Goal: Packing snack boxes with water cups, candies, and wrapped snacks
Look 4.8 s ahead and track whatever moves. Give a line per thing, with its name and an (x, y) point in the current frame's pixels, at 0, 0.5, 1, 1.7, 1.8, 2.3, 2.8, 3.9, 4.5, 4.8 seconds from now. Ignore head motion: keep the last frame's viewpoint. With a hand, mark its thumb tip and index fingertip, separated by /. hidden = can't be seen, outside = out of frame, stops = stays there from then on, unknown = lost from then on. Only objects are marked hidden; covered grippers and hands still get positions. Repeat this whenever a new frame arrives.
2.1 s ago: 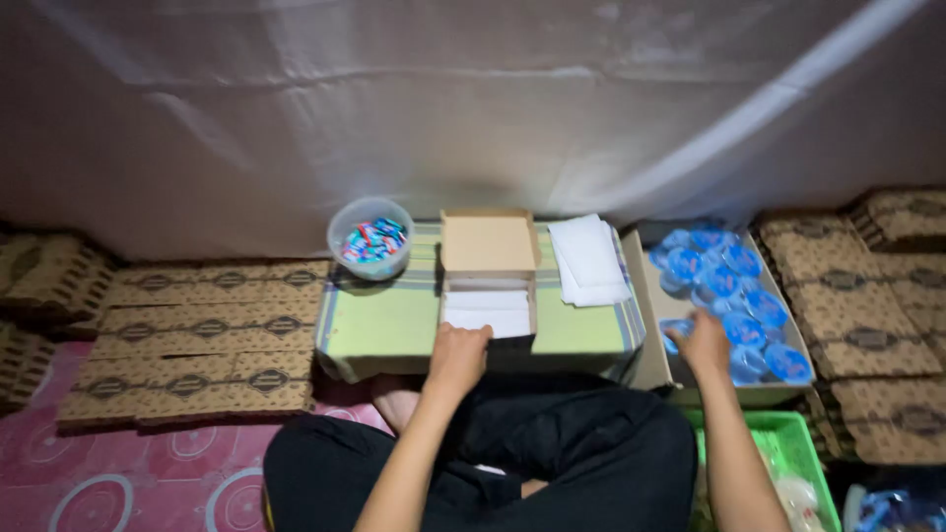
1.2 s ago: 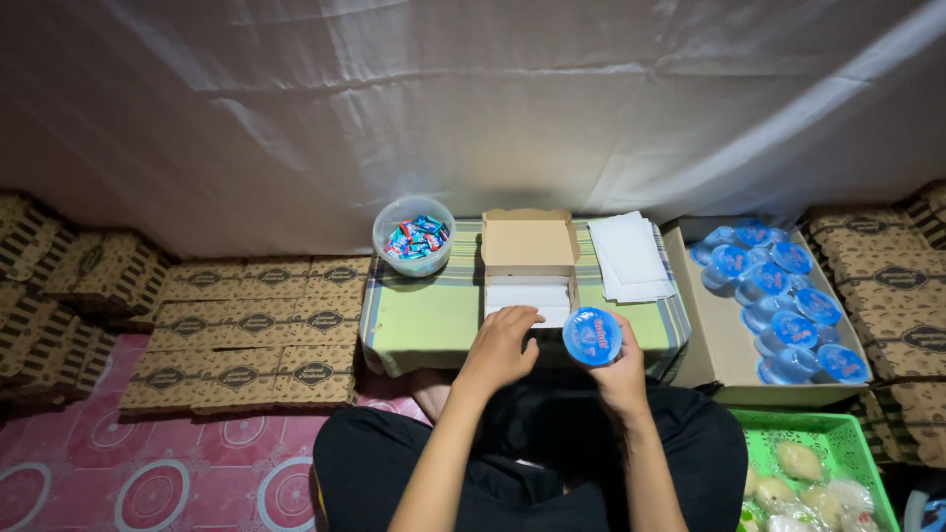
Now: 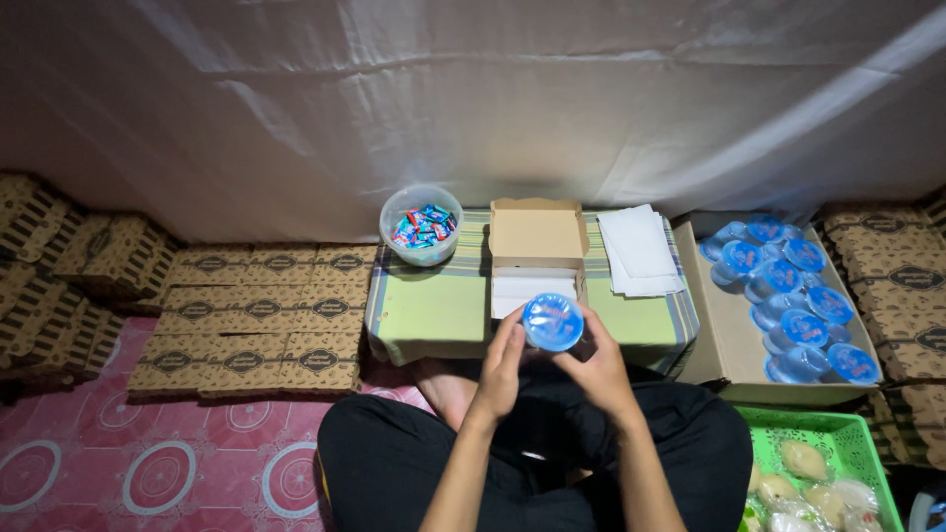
sealed plastic water cup with blue lid: (553, 324) (534, 285) (516, 291) (513, 294) stops
left hand: (522, 328)/(540, 307) (492, 312)/(477, 298) (494, 312)/(486, 301) (496, 312)/(491, 302) (497, 312)/(492, 302) (515, 326)/(491, 305) (511, 341)/(488, 309) (502, 345)/(483, 310) (494, 349)/(477, 313) (495, 350)/(481, 313)
right hand: (550, 356)/(569, 305) (526, 276)/(550, 261) (513, 281)/(537, 273) (501, 291)/(525, 282) (503, 292)/(525, 283) (509, 290)/(526, 277) (526, 290)/(540, 270) (607, 299)/(606, 295) (818, 241)/(834, 227) (805, 236)/(815, 221)

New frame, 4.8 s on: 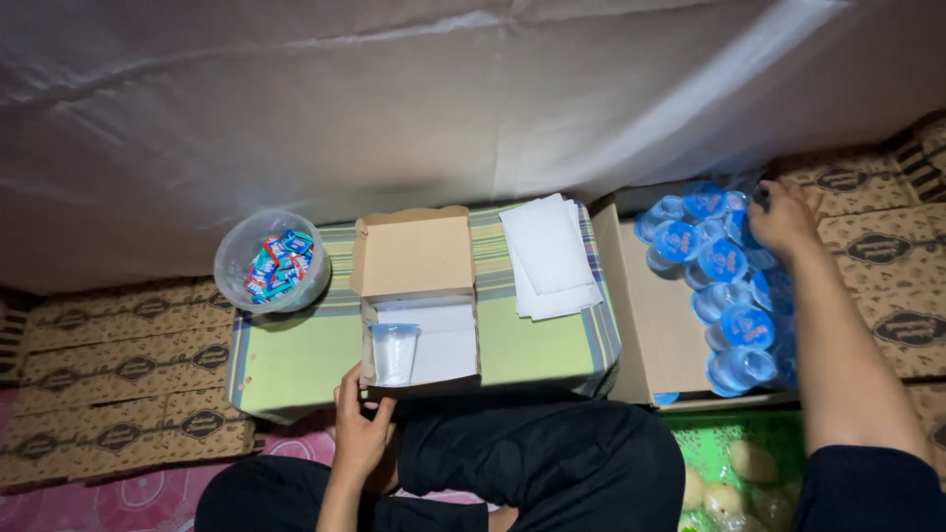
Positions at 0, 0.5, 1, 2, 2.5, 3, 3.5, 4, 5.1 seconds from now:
thin clear drinking straw: hidden (809, 188) (730, 283) (421, 406) (411, 410) (413, 418) (400, 429) (375, 425) (430, 313)
left hand: (389, 404)/(367, 362) (388, 402)/(365, 360) (384, 405)/(362, 363) (410, 406)/(428, 392) (348, 415)/(372, 387) (354, 420)/(379, 387) (353, 427)/(378, 394) (393, 435)/(414, 409) (399, 411)/(399, 391)
right hand: (752, 205)/(764, 184) (825, 207)/(838, 170) (776, 331)/(792, 284) (453, 446)/(455, 391) (462, 451)/(461, 398) (452, 476)/(453, 413) (443, 496)/(437, 441) (419, 493)/(415, 443) (457, 312)/(454, 313)

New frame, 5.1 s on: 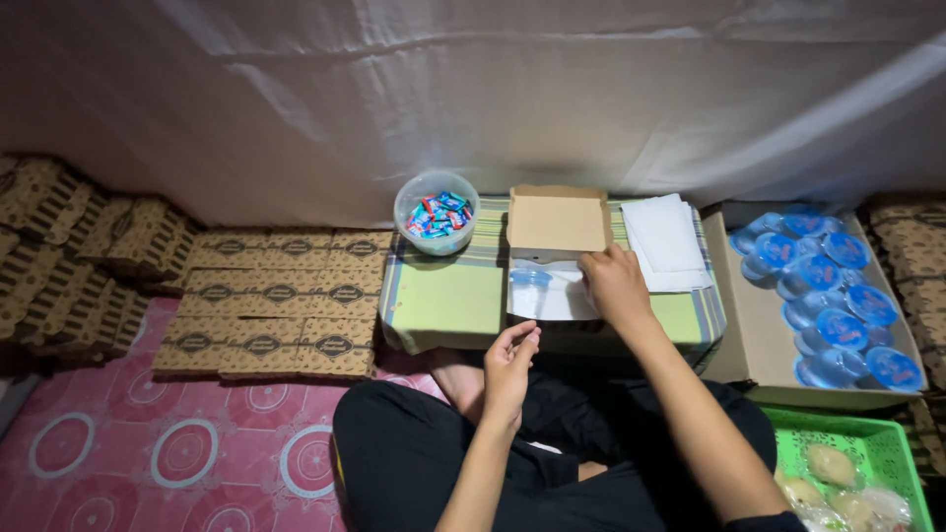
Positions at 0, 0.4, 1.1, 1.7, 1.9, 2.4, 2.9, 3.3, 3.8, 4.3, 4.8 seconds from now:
small blue wrapped candy: hidden hidden hidden hidden hidden hidden (429, 208) (474, 277) (540, 329) (555, 327) (549, 330)
left hand: (538, 338)/(535, 324) (532, 341)/(531, 327) (524, 341)/(526, 328) (438, 223)/(437, 215) (452, 217)/(451, 206) (453, 206)/(450, 207) (429, 212)/(431, 205) (462, 274)/(469, 268) (540, 341)/(542, 318) (539, 336)/(539, 322) (535, 331)/(538, 328)
right hand: (586, 271)/(583, 271) (580, 266)/(574, 273) (580, 272)/(582, 282) (616, 284)/(615, 279) (618, 284)/(616, 279) (615, 287)/(614, 284) (612, 290)/(611, 287) (607, 297)/(605, 292) (546, 340)/(543, 331) (574, 332)/(573, 319) (567, 335)/(563, 325)

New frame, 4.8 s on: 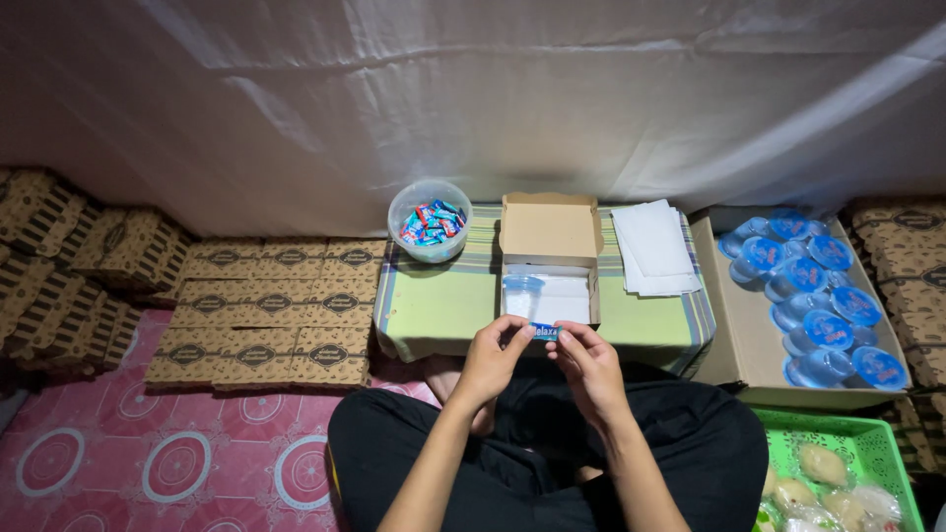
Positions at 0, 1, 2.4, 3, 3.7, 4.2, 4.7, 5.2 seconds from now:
small blue wrapped candy: (544, 331) (531, 267) (523, 274) stops
pale yellow bun in clear wrap: (822, 465) (822, 465) (822, 465) (822, 465) (822, 465) (837, 451) (720, 385) (587, 368)
left hand: (530, 331)/(533, 329) (514, 346)/(505, 300) (512, 350)/(505, 303) (509, 351)/(503, 308) (511, 350)/(499, 307) (515, 351)/(501, 305) (592, 392)/(580, 351) (559, 363)/(569, 343)
right hand: (561, 335)/(557, 326) (543, 271)/(533, 265) (595, 267)/(591, 274) (594, 314)/(596, 300) (847, 447)/(859, 440) (805, 454)/(858, 441) (686, 396)/(741, 365) (572, 394)/(598, 349)

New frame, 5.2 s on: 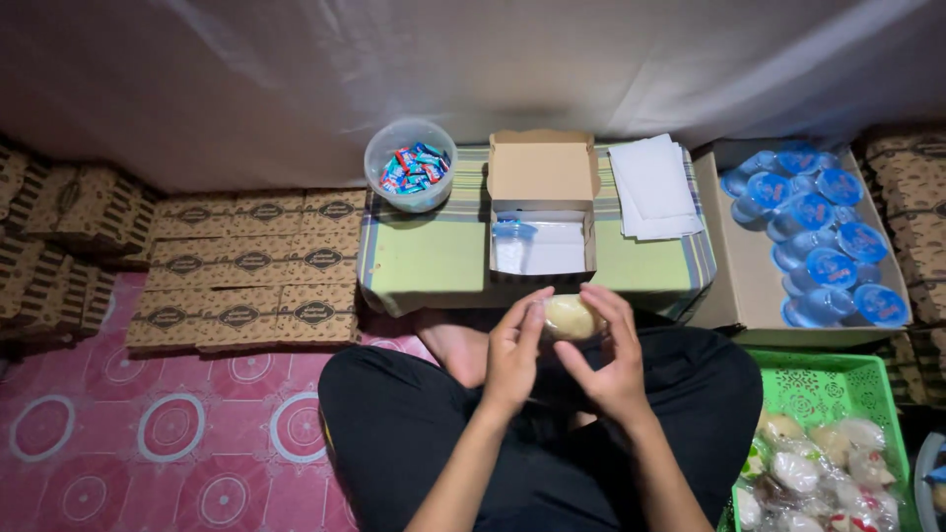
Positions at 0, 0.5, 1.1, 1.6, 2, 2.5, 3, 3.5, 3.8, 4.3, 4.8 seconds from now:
pale yellow bun in clear wrap: (568, 316) (547, 324) (570, 331) (564, 309) (557, 250) (552, 251) (550, 258) stops
left hand: (540, 311)/(551, 290) (517, 302)/(535, 291) (535, 348)/(542, 298) (542, 338)/(537, 279) (526, 273)/(536, 227) (530, 264)/(530, 242) (527, 248)/(530, 246) (531, 266)/(537, 267) (533, 261)/(540, 261) (477, 237)/(480, 231) (473, 248)/(474, 244)
right hand: (554, 341)/(581, 295) (580, 332)/(569, 301) (604, 348)/(593, 302) (591, 323)/(587, 278) (580, 262)/(577, 233) (573, 258)/(569, 225) (565, 256)/(564, 252) (567, 269)/(571, 277) (571, 266)/(569, 269) (588, 273)/(583, 249) (657, 283)/(656, 270)

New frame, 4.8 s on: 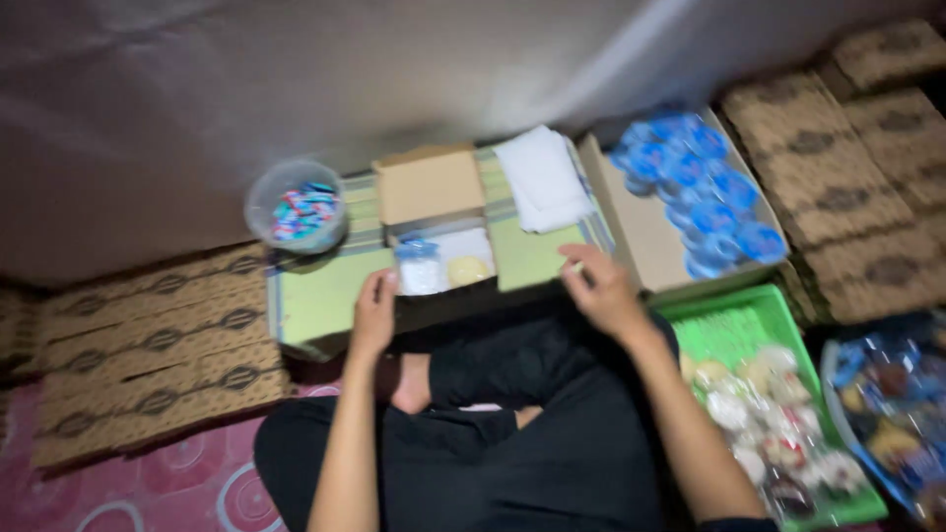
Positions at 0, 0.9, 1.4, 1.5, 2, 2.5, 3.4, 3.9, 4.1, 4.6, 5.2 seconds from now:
blue Susu Vanila cake packet: hidden (899, 363) (775, 309) (699, 298) (516, 323) (480, 336) (482, 334) (477, 337) (475, 328) (476, 300) (463, 271)
left hand: (390, 277)/(393, 272) (386, 280)/(389, 274) (390, 303)/(376, 281) (408, 315)/(392, 303) (479, 351)/(489, 333) (441, 324)/(453, 329) (438, 318)/(452, 325) (428, 318)/(443, 324) (426, 315)/(441, 320) (431, 283)/(440, 289) (419, 255)/(431, 257)
right hand: (565, 270)/(561, 258) (871, 372)/(889, 388) (836, 317)/(827, 312) (765, 301)/(757, 296) (562, 309)/(555, 314) (526, 322)/(524, 319) (523, 304)/(512, 313) (523, 299)/(518, 305) (519, 295)/(512, 297) (509, 274)/(510, 268) (478, 303)/(457, 240)

